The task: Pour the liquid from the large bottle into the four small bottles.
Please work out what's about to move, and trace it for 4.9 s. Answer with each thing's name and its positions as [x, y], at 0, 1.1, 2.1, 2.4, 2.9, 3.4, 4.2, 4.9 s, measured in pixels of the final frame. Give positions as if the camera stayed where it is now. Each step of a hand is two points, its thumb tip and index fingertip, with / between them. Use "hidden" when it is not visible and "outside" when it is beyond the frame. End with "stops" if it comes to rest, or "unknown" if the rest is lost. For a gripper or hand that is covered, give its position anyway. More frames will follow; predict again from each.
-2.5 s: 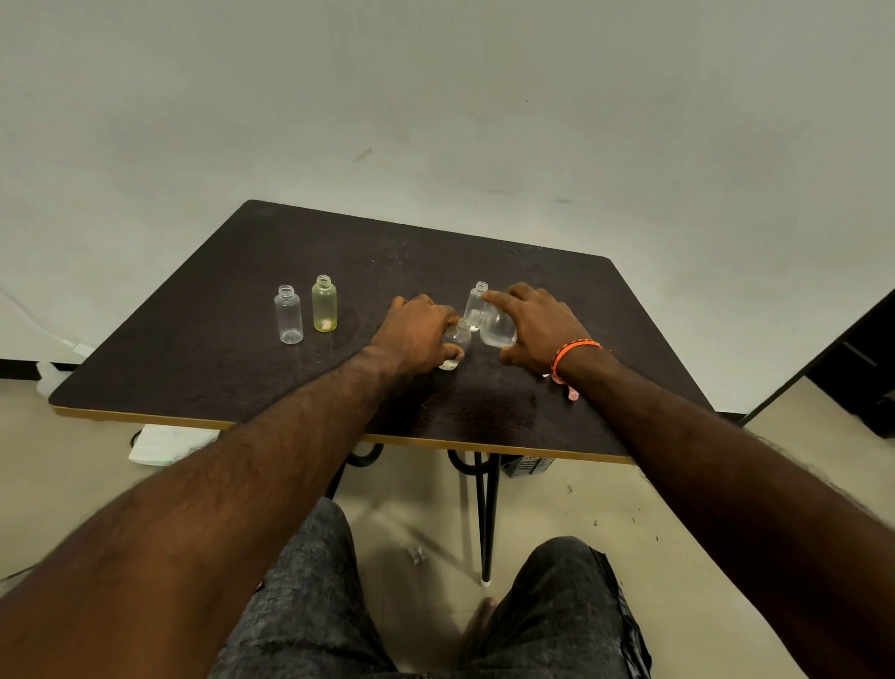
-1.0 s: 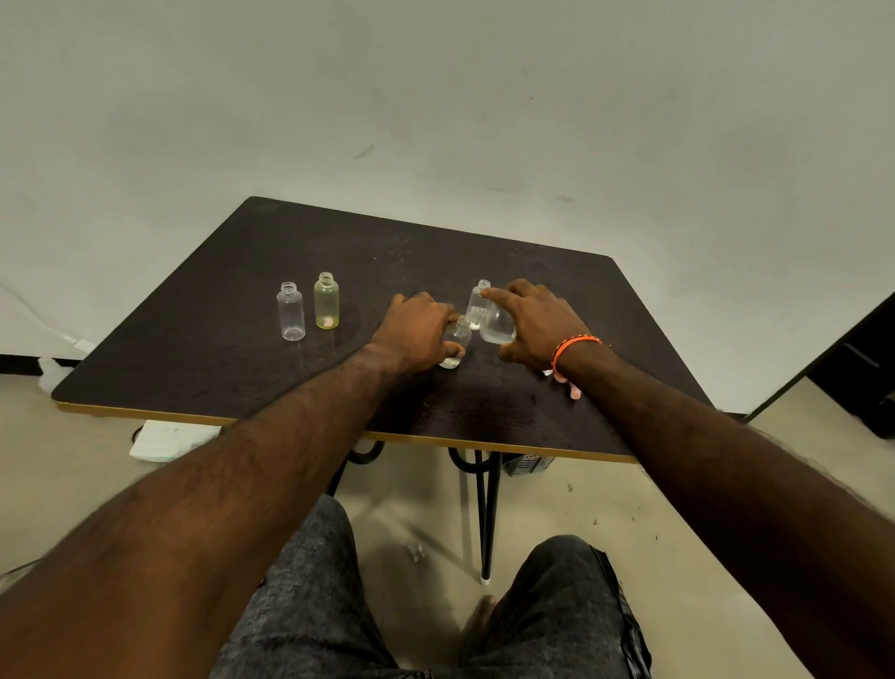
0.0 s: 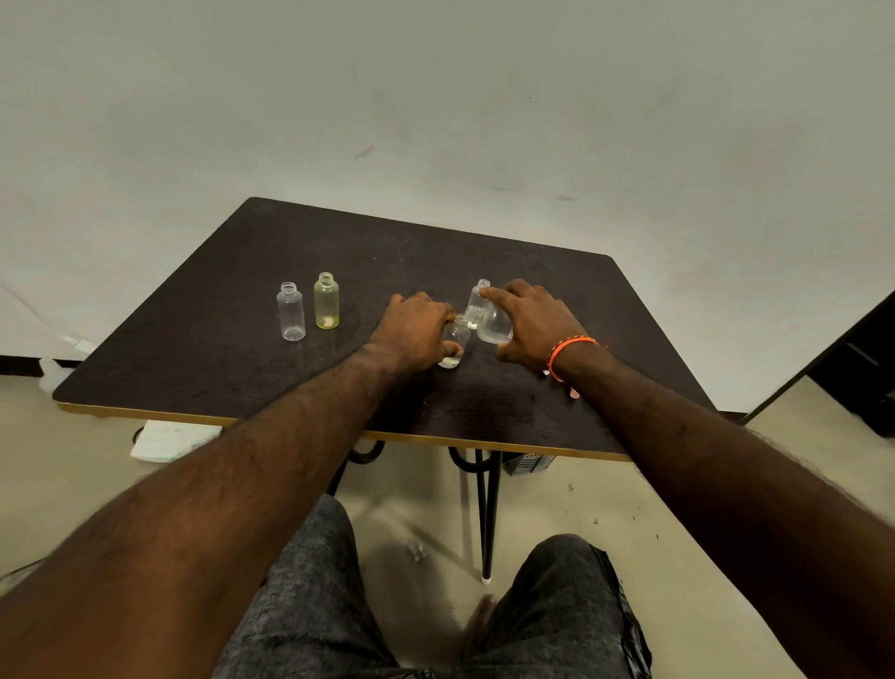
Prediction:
large clear plastic bottle: [495, 325] [513, 339] [519, 334] stops
small clear plastic bottle: [454, 342] [449, 342] [430, 306] [430, 299] stops
small clear plastic bottle: [291, 311] [291, 311] [291, 311] [291, 311] [291, 311] [291, 311] [291, 311] [366, 350]
left hand: [461, 344]/[449, 319] [459, 346]/[444, 318] [435, 309]/[426, 285] [434, 306]/[424, 274] [421, 322]/[415, 264] [394, 334]/[381, 287] [306, 316]/[272, 287] [380, 343]/[362, 326]
right hand: [497, 353]/[486, 289] [498, 340]/[530, 294] [443, 340]/[447, 311] [430, 350]/[436, 312] [465, 354]/[465, 344] [479, 360]/[477, 350] [342, 344]/[345, 317] [393, 370]/[399, 321]

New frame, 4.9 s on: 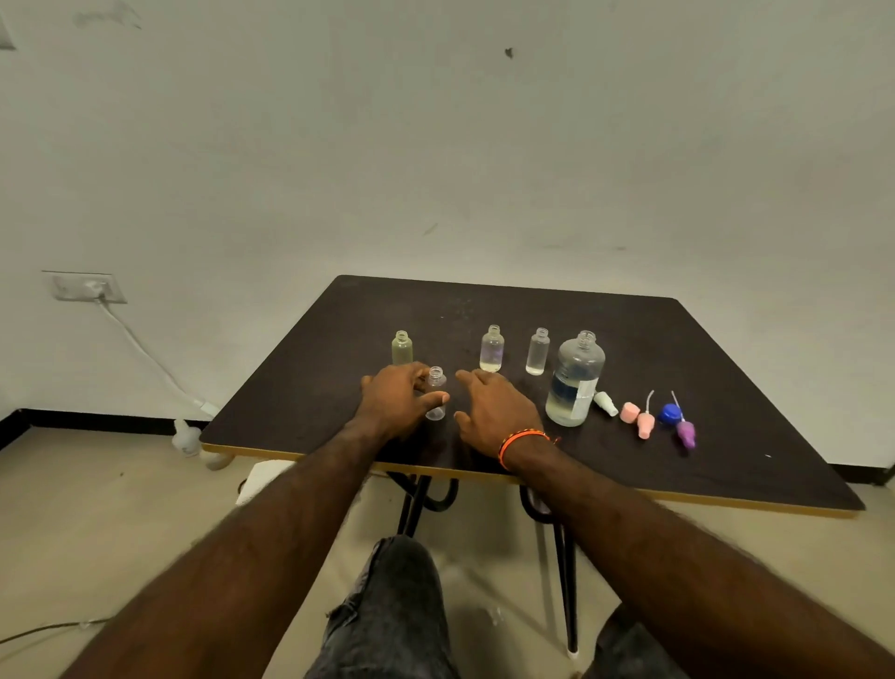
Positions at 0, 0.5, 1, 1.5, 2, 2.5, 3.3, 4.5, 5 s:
large clear plastic bottle: [575, 379] [575, 379] [572, 377] [569, 376] [560, 370] [547, 367] stops
small clear plastic bottle: [435, 393] [511, 402] [521, 390] [522, 386] [509, 386] stops
left hand: [447, 387]/[431, 373] [523, 399]/[507, 382] [531, 388]/[519, 372] [532, 390]/[517, 381] [518, 389]/[503, 374] stops
right hand: [458, 410]/[462, 367] [543, 419]/[552, 406] [554, 383]/[598, 336] [551, 376]/[582, 336] [541, 374]/[564, 332] [543, 385]/[539, 339] [540, 389]/[529, 340] stops

